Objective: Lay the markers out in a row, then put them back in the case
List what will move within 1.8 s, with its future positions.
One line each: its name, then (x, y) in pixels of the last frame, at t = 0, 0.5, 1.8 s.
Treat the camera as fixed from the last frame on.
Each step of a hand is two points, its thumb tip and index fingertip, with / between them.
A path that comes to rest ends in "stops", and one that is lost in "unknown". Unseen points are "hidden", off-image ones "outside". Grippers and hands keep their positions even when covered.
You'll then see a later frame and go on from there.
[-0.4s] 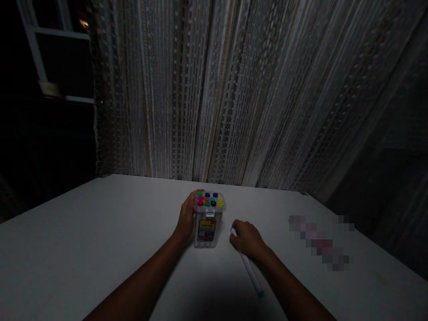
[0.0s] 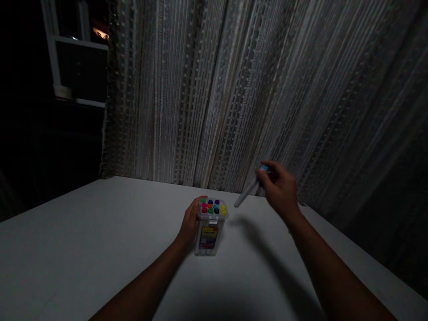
white marker with light blue cap: (251, 186) (223, 195) hidden
right hand: (255, 173)/(255, 166) (223, 186)/(220, 183) (220, 201)/(215, 197)

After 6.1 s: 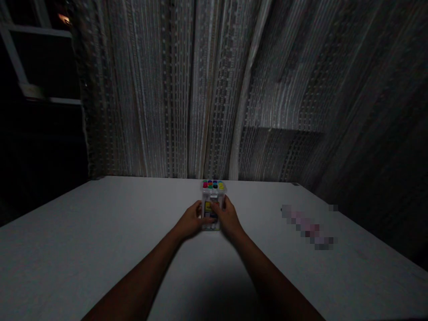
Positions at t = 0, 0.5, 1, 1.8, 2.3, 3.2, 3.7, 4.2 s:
clear plastic marker case: (213, 206) (224, 185) (228, 175) (232, 177) stops
left hand: (215, 220)/(211, 204) (212, 219)/(210, 202) (213, 221)/(216, 208) (210, 210)/(211, 211) (210, 205)/(207, 210) (204, 205)/(199, 209) stops
right hand: (209, 203)/(215, 195) (216, 190)/(229, 185) (222, 180)/(233, 176) (200, 206)/(201, 211) (202, 205)/(200, 209) (197, 206)/(201, 209) stops

